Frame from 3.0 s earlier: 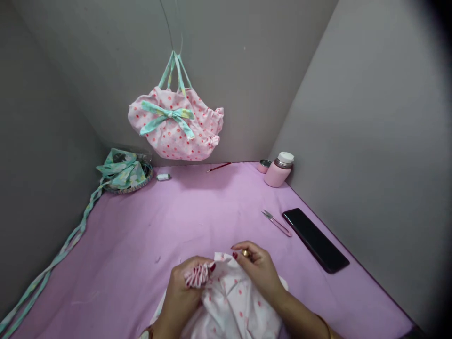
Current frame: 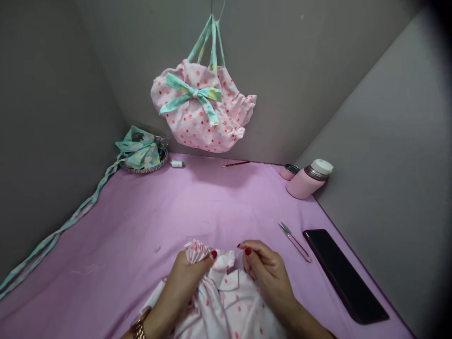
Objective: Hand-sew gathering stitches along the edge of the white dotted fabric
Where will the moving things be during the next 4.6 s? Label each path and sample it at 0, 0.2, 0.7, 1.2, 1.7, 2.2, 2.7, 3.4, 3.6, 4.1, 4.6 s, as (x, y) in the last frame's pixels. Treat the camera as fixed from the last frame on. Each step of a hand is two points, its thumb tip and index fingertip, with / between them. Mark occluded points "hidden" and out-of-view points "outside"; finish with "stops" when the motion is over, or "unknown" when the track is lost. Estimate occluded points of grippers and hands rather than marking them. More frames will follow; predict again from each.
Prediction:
sewing needle with white thread: (239, 249) (221, 254) (224, 254) (222, 255) (221, 254) (223, 261) (222, 260) (222, 261) (223, 262) (223, 262) hidden
left hand: (217, 251)/(217, 260) (216, 252)/(214, 260) (217, 252)/(217, 259) (216, 252)/(218, 259) (216, 253)/(220, 257) (217, 256)/(217, 262) (214, 258)/(216, 264) (217, 275)/(228, 271) (214, 273)/(223, 270) (216, 258)/(215, 268) (216, 298)/(226, 284)
right hand: (244, 249)/(237, 250) (228, 259)/(221, 266) (233, 259)/(222, 261) (233, 261)/(219, 256) (234, 262)/(219, 256) (230, 264)/(223, 238) (231, 267)/(215, 257) (234, 269)/(220, 261) (233, 267)/(219, 261) (229, 266)/(216, 265) (239, 277)/(229, 272)

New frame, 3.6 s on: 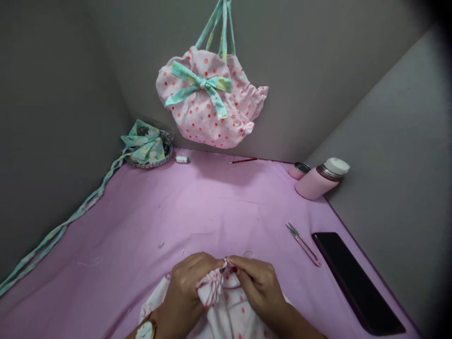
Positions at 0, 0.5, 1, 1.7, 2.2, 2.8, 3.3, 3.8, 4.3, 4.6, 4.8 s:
sewing needle with white thread: (227, 263) (227, 262) hidden hidden (226, 265) (226, 266) (226, 268) (227, 272) (228, 269) stops
left hand: (219, 274)/(227, 271) (220, 258)/(219, 269) (220, 302)/(231, 287) (215, 314)/(226, 301) (217, 272)/(226, 266) (219, 264)/(216, 273) (220, 269)/(217, 275) (222, 275)/(220, 279) (222, 267)/(216, 276) (218, 264)/(209, 272) (218, 263)/(209, 272)
right hand: (238, 268)/(223, 261) (233, 267)/(220, 266) (244, 280)/(234, 274) (243, 283)/(234, 277) (241, 273)/(229, 268) (230, 272)/(218, 272) (229, 273)/(218, 275) (229, 277)/(218, 282) (229, 273)/(221, 279) (229, 271)/(221, 276) (229, 270)/(221, 275)

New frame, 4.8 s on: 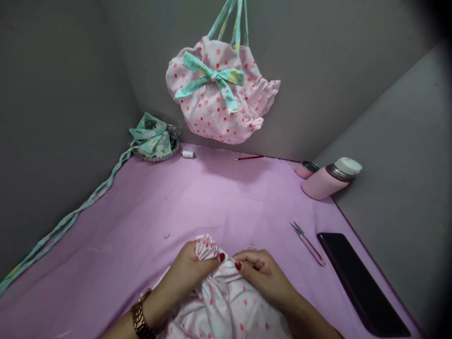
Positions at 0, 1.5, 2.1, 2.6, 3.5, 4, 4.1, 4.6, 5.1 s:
left hand: (223, 256)/(214, 264) (221, 252)/(219, 261) (223, 261)/(223, 262) (226, 261)/(221, 265) (221, 255)/(220, 263) (215, 259)/(221, 265) (213, 260)/(220, 266) (218, 256)/(216, 266) (219, 255)/(219, 260)
right hand: (233, 263)/(226, 268) (233, 259)/(226, 263) (232, 263)/(222, 266) (232, 262)/(222, 257) stops

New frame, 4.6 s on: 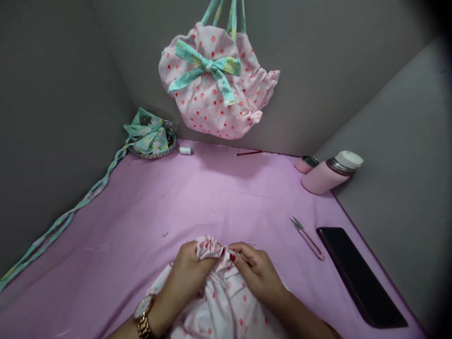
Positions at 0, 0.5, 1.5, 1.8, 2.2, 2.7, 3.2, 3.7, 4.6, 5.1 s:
left hand: (217, 253)/(214, 263) (217, 252)/(217, 257) (220, 256)/(221, 258) (217, 256)/(219, 259) (214, 258)/(216, 266) (220, 248)/(216, 258) (220, 249)/(220, 260) (224, 253)/(226, 262) (228, 253)/(223, 262) (223, 251)/(224, 256)
right hand: (232, 256)/(222, 254) (231, 257)/(220, 254) (231, 257)/(225, 260) (231, 257)/(225, 261) (231, 257)/(222, 257) (232, 256)/(223, 255) (232, 257)/(223, 257) (229, 257)/(224, 261) (231, 253)/(232, 258) (231, 256)/(228, 259)

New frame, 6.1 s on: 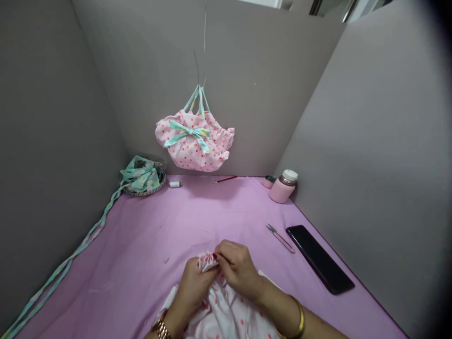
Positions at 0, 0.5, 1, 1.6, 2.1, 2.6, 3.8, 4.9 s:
white fabric with pink dots: (222, 307) (235, 301) (238, 301) (230, 296) (236, 298) (232, 293) (234, 321) (220, 296)
sewing needle with white thread: (215, 254) (257, 209) (241, 222) (226, 233) (258, 212) hidden hidden hidden
left hand: (219, 266)/(218, 273) (220, 258)/(216, 265) (215, 255)/(214, 257) (217, 255)/(216, 259) (215, 255)/(214, 258) (212, 250)/(213, 253) (223, 284)/(217, 293) (209, 263)/(208, 271)
right hand: (218, 254)/(216, 264) (256, 204)/(258, 209) (318, 202)/(305, 204) (227, 232)/(227, 236) (258, 210)/(259, 214) (228, 248)/(234, 253) (251, 287)/(250, 291) (222, 260)/(217, 268)

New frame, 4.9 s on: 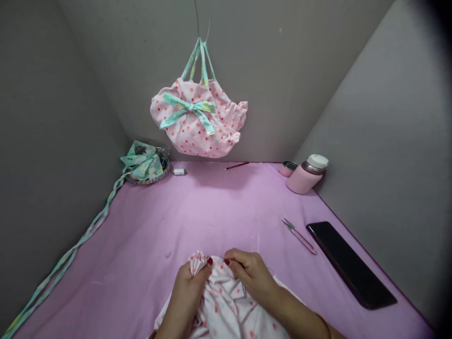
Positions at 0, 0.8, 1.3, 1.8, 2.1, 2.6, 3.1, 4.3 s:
white fabric with pink dots: (225, 303) (225, 304) (227, 308) stops
left hand: (213, 263)/(212, 272) (213, 264)/(216, 270) (214, 269)/(220, 272) (213, 263)/(211, 275) (213, 263)/(212, 277) (215, 282)/(222, 278) (216, 283)/(223, 277) (212, 283)/(220, 273)
right hand: (229, 261)/(223, 270) (225, 265)/(218, 267) (226, 269)/(213, 265) (227, 269)/(213, 266) (227, 268)/(213, 267) (226, 271)/(213, 268) (225, 271)/(214, 272) (225, 268)/(217, 271)

